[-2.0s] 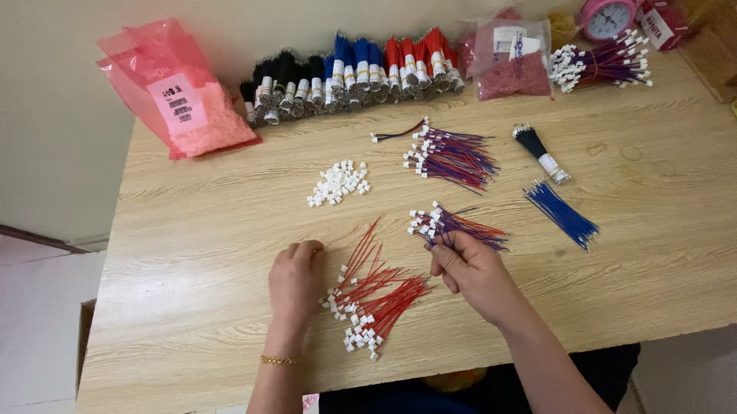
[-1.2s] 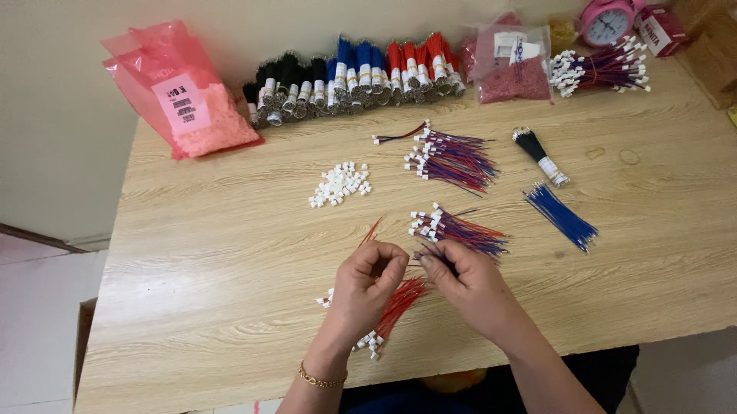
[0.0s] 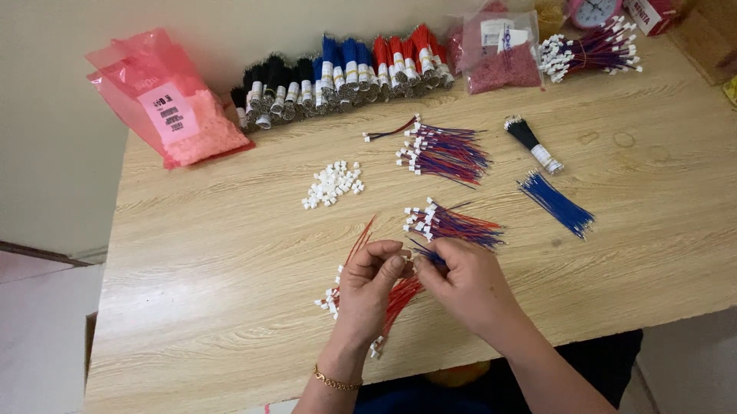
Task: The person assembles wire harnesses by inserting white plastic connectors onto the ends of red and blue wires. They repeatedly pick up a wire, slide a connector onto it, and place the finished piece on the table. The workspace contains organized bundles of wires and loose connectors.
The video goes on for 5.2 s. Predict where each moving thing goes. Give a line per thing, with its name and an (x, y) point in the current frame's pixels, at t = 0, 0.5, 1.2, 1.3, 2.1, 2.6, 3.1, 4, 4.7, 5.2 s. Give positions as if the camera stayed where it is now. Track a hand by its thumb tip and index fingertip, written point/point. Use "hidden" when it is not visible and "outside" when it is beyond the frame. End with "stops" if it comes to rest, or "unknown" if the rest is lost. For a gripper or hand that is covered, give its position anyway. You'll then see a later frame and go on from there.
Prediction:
small bunch of blue wires: (432, 255) (429, 257) (461, 211) (464, 213) (434, 257) (434, 258) (433, 255) (432, 252) (450, 221) (460, 214)
red wire with white connector: hidden hidden (353, 257) (353, 258) (410, 256) (410, 259) (408, 259) (412, 259) (447, 223) hidden
red wire with white connector: hidden hidden hidden hidden (339, 243) (339, 243) (339, 243) (339, 243) (339, 243) (324, 241)
left hand: (401, 260)/(399, 249) (404, 262)/(403, 253) (346, 275)/(337, 261) (344, 272)/(340, 265) (398, 258)/(399, 248) (400, 260)/(402, 255) (394, 259)/(396, 253) (405, 263)/(403, 256) (350, 262)/(337, 248) (322, 269)/(315, 265)
right hand: (421, 260)/(433, 269) (417, 262)/(424, 270) (458, 215)/(465, 224) (461, 211)/(460, 213) (422, 255)/(418, 251) (418, 263)/(418, 260) (415, 264)/(419, 262) (420, 262)/(425, 255) (445, 229)/(449, 234) (457, 222)/(455, 216)

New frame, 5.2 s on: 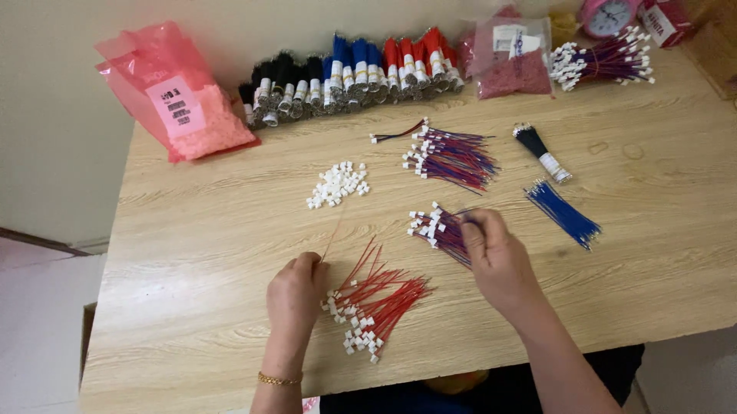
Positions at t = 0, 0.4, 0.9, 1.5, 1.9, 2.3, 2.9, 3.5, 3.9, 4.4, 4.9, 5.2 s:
small bunch of blue wires: (469, 220) (438, 255) (440, 260) (437, 259) (435, 261) (449, 230) (453, 238) (433, 255) (428, 260) (443, 256) stops
red wire with white connector: (329, 241) (416, 260) (420, 261) (416, 260) (417, 261) (444, 230) hidden hidden hidden hidden hidden hidden
red wire with white connector: hidden hidden hidden hidden hidden hidden (352, 279) (409, 267) (420, 267) (421, 260) stops
left hand: (325, 269)/(318, 264) (403, 259)/(403, 249) (410, 264)/(412, 257) (402, 260)/(407, 253) (407, 263)/(411, 255) (376, 252)/(375, 236) (340, 297)/(337, 290) (396, 266)/(398, 251) (415, 262)/(413, 256) (412, 259)/(413, 251) (405, 258)/(406, 246) (408, 260)/(406, 244)
right hand: (466, 227)/(464, 221) (429, 258)/(425, 252) (427, 258)/(423, 254) (422, 264)/(423, 260) (420, 264)/(425, 261) (446, 237)/(447, 235) (452, 236)/(450, 237) (425, 260)/(422, 256) (425, 266)/(421, 261) (426, 263)/(427, 260) stops

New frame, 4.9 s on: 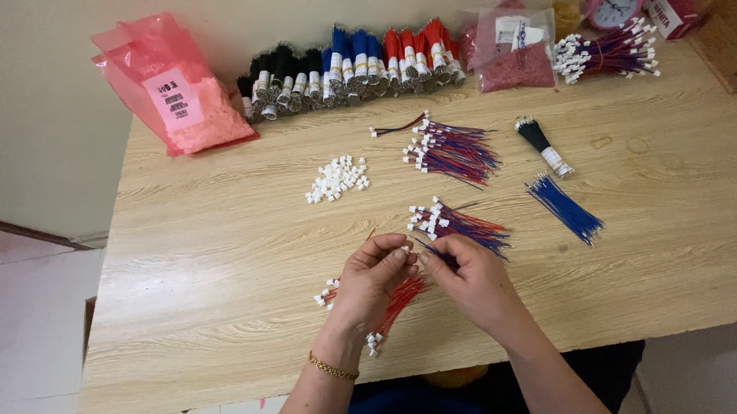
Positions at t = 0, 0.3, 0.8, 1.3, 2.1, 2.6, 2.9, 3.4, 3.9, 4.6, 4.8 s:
bunch of red and blue wire harnesses: (458, 224) (458, 224) (458, 224) (458, 224) (458, 224) (458, 224) (458, 224) (435, 222) (414, 164) (441, 177) (441, 177)
small bunch of blue wires: (438, 254) (437, 254) (434, 253) (428, 251) (462, 217) (471, 191) (474, 190) hidden hidden (432, 253) (429, 253)
red wire with white connector: (413, 253) (414, 254) (416, 255) (412, 256) (459, 197) (460, 186) (460, 181) hidden hidden hidden hidden
left hand: (403, 254)/(404, 241) (406, 256)/(404, 240) (412, 259)/(409, 248) (408, 260)/(408, 249) (340, 281)/(332, 274) (335, 271)/(336, 270) (330, 265)/(330, 261) (329, 266)/(331, 265) (340, 278)/(336, 267) (338, 272)/(337, 264) (345, 269)/(347, 259)
right hand: (424, 256)/(426, 256) (424, 260)/(428, 260) (424, 254)/(426, 254) (420, 258)/(422, 256) (461, 223)/(460, 218) (450, 193)/(475, 196) (464, 192)/(474, 202) (430, 247)/(450, 202) (425, 179)/(434, 150) (412, 263)/(410, 257) (410, 257)/(408, 256)

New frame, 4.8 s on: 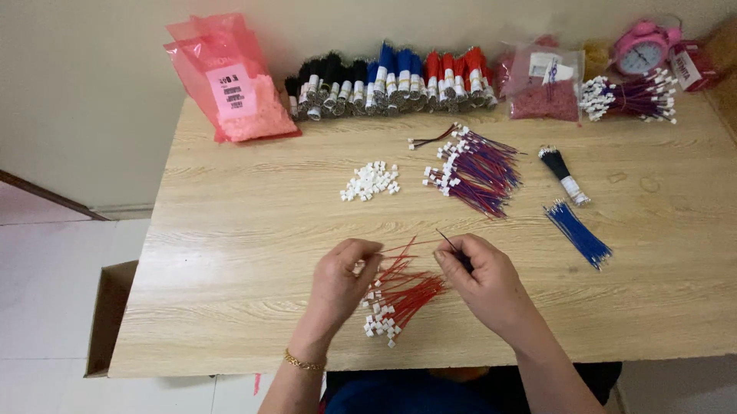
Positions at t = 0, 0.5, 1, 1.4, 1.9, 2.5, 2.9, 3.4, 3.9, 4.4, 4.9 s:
small bunch of blue wires: (458, 252) (480, 244) (477, 239) (472, 251) (466, 219) (481, 239) (491, 257) (462, 248) hidden hidden hidden
red wire with white connector: (403, 246) (454, 245) (453, 244) (445, 243) (462, 231) stops
red wire with white connector: hidden hidden hidden hidden (380, 257) (446, 226) (472, 253) (448, 245) (445, 243) (453, 241) (461, 239)
left hand: (378, 259)/(381, 250) (438, 248)/(440, 239) (441, 249)/(443, 239) (443, 247)/(446, 237) (360, 265)/(357, 258) (420, 231)/(423, 219) (454, 243)/(461, 245) (434, 236)/(442, 236) (432, 233)/(439, 234) (438, 230)/(445, 233) (448, 230)/(455, 231)
right hand: (442, 253)/(439, 253) (465, 250)/(462, 249) (466, 246)/(470, 248) (453, 245)/(456, 246) (466, 227)/(465, 228) (475, 243)/(469, 235) (487, 260)/(484, 252) (463, 252)/(463, 250) (457, 249)/(457, 249) (466, 242)/(468, 244) (472, 241)/(477, 246)

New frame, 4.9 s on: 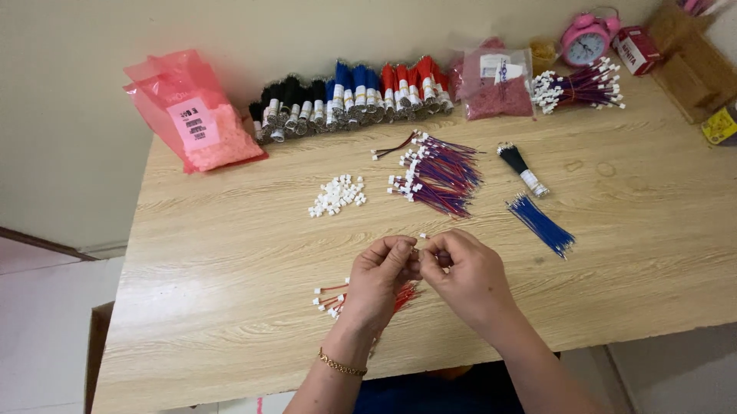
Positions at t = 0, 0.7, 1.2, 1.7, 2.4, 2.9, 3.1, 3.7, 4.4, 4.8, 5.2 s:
small bunch of blue wires: hidden hidden hidden hidden hidden hidden hidden hidden hidden (525, 211) (541, 202)
red wire with white connector: (417, 251) (423, 218) (428, 202) (428, 202) (434, 208) (428, 209) (425, 212) (402, 222) (440, 215) stops
left hand: (405, 243)/(414, 243) (411, 226)/(418, 227) (415, 215)/(423, 215) (417, 213)/(424, 214) (423, 221)/(431, 218) (418, 217)/(426, 215) (417, 219)/(424, 217) (397, 228)/(397, 219) (355, 289)/(357, 281) (341, 275)/(341, 271) (333, 265)/(335, 259)
right hand: (424, 252)/(429, 256) (428, 233)/(432, 236) (434, 217)/(437, 219) (430, 220)/(434, 222) (440, 224)/(443, 228) (433, 222)/(438, 225) (435, 224)/(439, 226) (421, 233)/(423, 229) (489, 220)/(490, 209) (525, 218)/(537, 216) (543, 206)/(545, 207)

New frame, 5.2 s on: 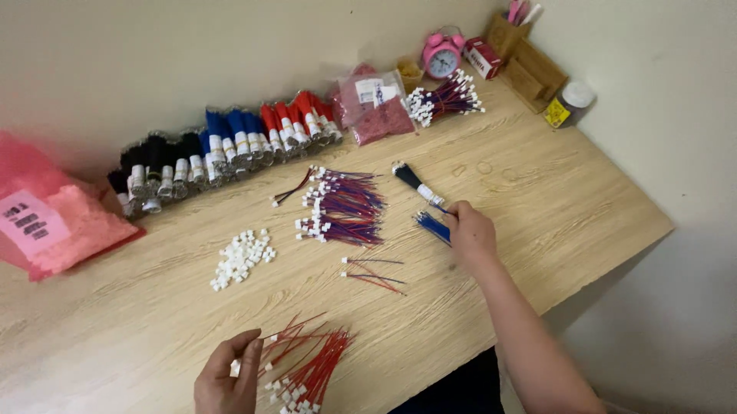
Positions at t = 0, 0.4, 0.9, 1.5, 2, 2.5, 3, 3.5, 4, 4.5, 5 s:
small bunch of blue wires: (444, 212) (418, 220) (351, 285) (358, 276) (364, 277) (362, 283) (358, 290) (356, 256) (363, 246) (349, 281) (348, 298)
red wire with white connector: (290, 327) (330, 307) (345, 297) (344, 293) (339, 289) (338, 291) (341, 293) (343, 262) (342, 272) stops
red wire with white connector: hidden hidden hidden hidden hidden hidden hidden hidden (287, 331) (285, 338) (325, 307)
left hand: (255, 344)/(256, 335) (302, 315)/(301, 302) (336, 291)/(340, 287) (336, 288)/(340, 285) (332, 287)/(335, 280) (329, 286)/(337, 281) (337, 287)/(342, 282) (239, 340)/(231, 326) (277, 343)/(275, 332) (277, 347)/(275, 335) (315, 305)/(318, 298)
right hand: (447, 215)/(449, 214) (424, 224)/(419, 224) (357, 287)/(351, 287) (356, 284)/(352, 283) (348, 289)/(351, 285) (349, 294)/(355, 289) (346, 294)/(351, 290) (353, 263)/(357, 261) (359, 252)/(359, 243) (341, 287)/(339, 284) (335, 307)/(333, 303)

